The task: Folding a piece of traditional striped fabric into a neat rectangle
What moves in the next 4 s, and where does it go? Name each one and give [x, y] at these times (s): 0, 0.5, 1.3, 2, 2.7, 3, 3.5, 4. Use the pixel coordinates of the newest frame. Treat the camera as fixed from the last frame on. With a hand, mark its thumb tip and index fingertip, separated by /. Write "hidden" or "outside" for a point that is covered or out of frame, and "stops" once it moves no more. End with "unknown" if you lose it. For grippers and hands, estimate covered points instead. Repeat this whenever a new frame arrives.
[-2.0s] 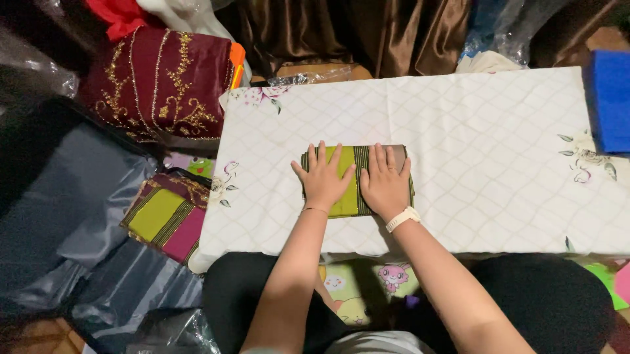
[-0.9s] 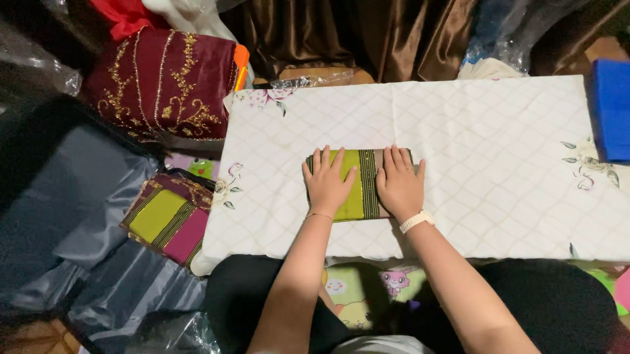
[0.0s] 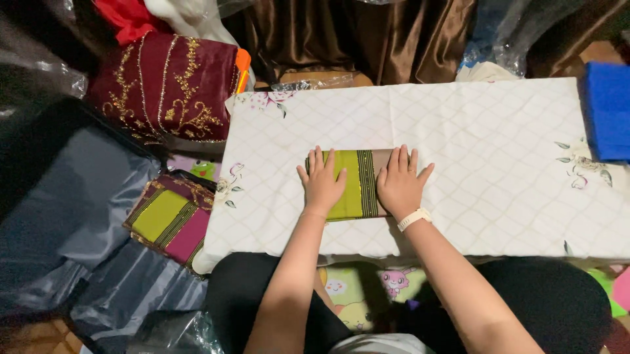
green, taupe and magenta striped fabric: [358, 184] [362, 186] [363, 194] [408, 191] stops
left hand: [346, 172]/[334, 154] [325, 210]/[308, 204] [355, 195]/[327, 181] [378, 215]/[369, 192] [354, 183]/[347, 174] [350, 180]/[342, 178] [350, 191]/[334, 187] [357, 186]/[339, 183]
right hand: [385, 169]/[398, 150] [364, 166]/[370, 150] [387, 194]/[399, 194] [449, 211]/[462, 205] [469, 218]/[476, 219] [475, 221]/[479, 224] [410, 206]/[415, 182] [388, 203]/[391, 182]

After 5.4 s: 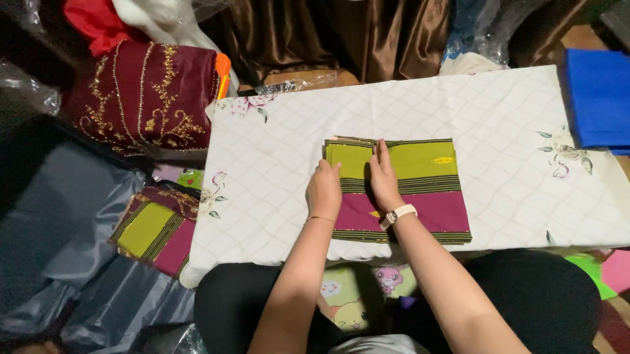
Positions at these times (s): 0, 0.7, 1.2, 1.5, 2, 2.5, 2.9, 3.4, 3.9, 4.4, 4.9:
left hand: [335, 163]/[329, 171] [337, 164]/[328, 174] [337, 166]/[327, 172] [333, 159]/[329, 171] [379, 165]/[364, 154] [432, 179]/[411, 165] [429, 243]/[409, 197] [405, 245]/[416, 214] [412, 248]/[425, 210] [410, 248]/[425, 212] [422, 245]/[419, 216]

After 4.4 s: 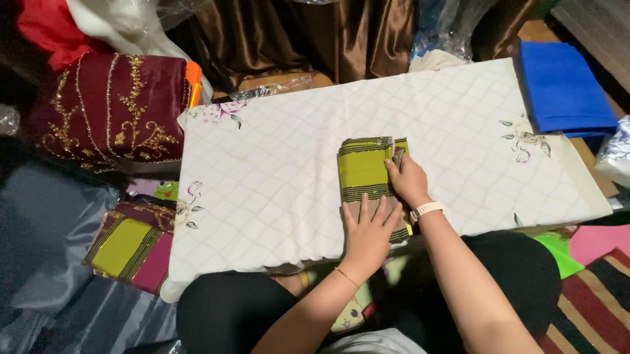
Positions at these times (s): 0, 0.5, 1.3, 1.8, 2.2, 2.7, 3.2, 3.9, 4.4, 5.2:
green, taupe and magenta striped fabric: [374, 190] [374, 189] [377, 190] [376, 190] [376, 191] [378, 189] [376, 188] [374, 184] [347, 185] [329, 199]
left hand: [386, 244]/[398, 208] [397, 241]/[392, 212] [393, 243]/[390, 218] [401, 245]/[393, 212] [413, 240]/[397, 207] [412, 234]/[394, 203] [408, 241]/[398, 202] [390, 231]/[390, 195] [324, 198]/[312, 187] [280, 199]/[279, 198]
right hand: [384, 162]/[398, 171] [384, 163]/[407, 145] [379, 165]/[377, 141] [357, 166]/[355, 145] [370, 171]/[367, 150] [405, 200]/[406, 180] [414, 200]/[415, 191] [400, 199]/[407, 198] [370, 185]/[367, 174] [337, 232]/[359, 212]

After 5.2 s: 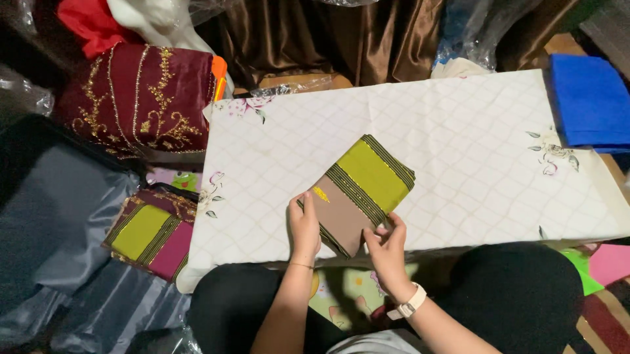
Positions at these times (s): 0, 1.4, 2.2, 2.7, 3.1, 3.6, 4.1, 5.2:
green, taupe and magenta striped fabric: [357, 195] [370, 191] [373, 191] [374, 192] [366, 192] [355, 198] stops
left hand: [310, 190]/[307, 190] [333, 204]/[332, 209] [348, 214]/[339, 211] [348, 220]/[341, 217] [332, 203]/[334, 201] [315, 185]/[320, 183] [315, 172]/[316, 182] [323, 169]/[320, 178]
right hand: [363, 228]/[386, 209] [359, 235]/[353, 231] [353, 241]/[348, 238] [370, 261]/[358, 261] [408, 176]/[405, 162] [379, 157]/[383, 164] [393, 162]/[392, 177] [383, 171]/[394, 160]

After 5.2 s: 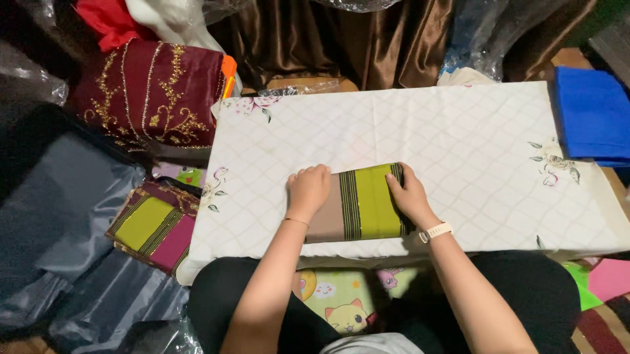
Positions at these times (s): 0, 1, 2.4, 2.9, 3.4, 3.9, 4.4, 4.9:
green, taupe and magenta striped fabric: [356, 204] [355, 205] [354, 216] [353, 216] [352, 216] [354, 213] [365, 216] [305, 209]
left hand: [328, 170]/[325, 179] [389, 169]/[374, 178] [346, 194]/[350, 179] [353, 197]/[357, 181] [352, 195]/[356, 179] [351, 196]/[352, 175] [349, 198]/[351, 182] [281, 190]/[275, 187]
right hand: [386, 174]/[399, 165] [398, 189]/[405, 184] [359, 200]/[362, 180] [364, 200]/[367, 180] [379, 234]/[382, 210] [370, 258]/[369, 251] [363, 230]/[360, 222] [317, 207]/[319, 200]

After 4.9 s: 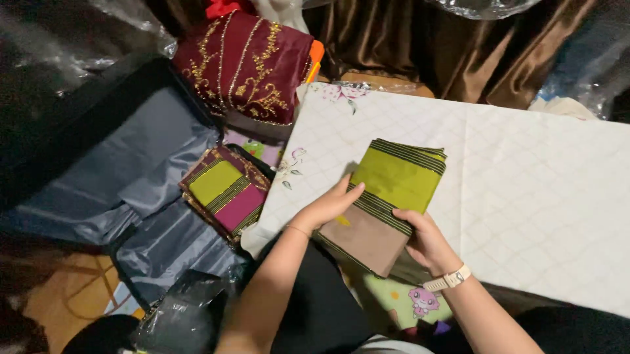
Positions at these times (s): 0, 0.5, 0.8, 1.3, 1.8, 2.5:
green, taupe and magenta striped fabric: [384, 205] [275, 184] [229, 182] [230, 189] stops
left hand: [372, 180]/[356, 176] [252, 186]/[247, 180] [209, 186]/[201, 186] [208, 190]/[200, 195] [214, 196]/[200, 198] [236, 185]/[226, 174]
right hand: [396, 205]/[396, 200] [289, 175]/[300, 166] [240, 183]/[248, 152] [248, 189]/[246, 176] [257, 188]/[238, 170] [258, 187]/[244, 177]

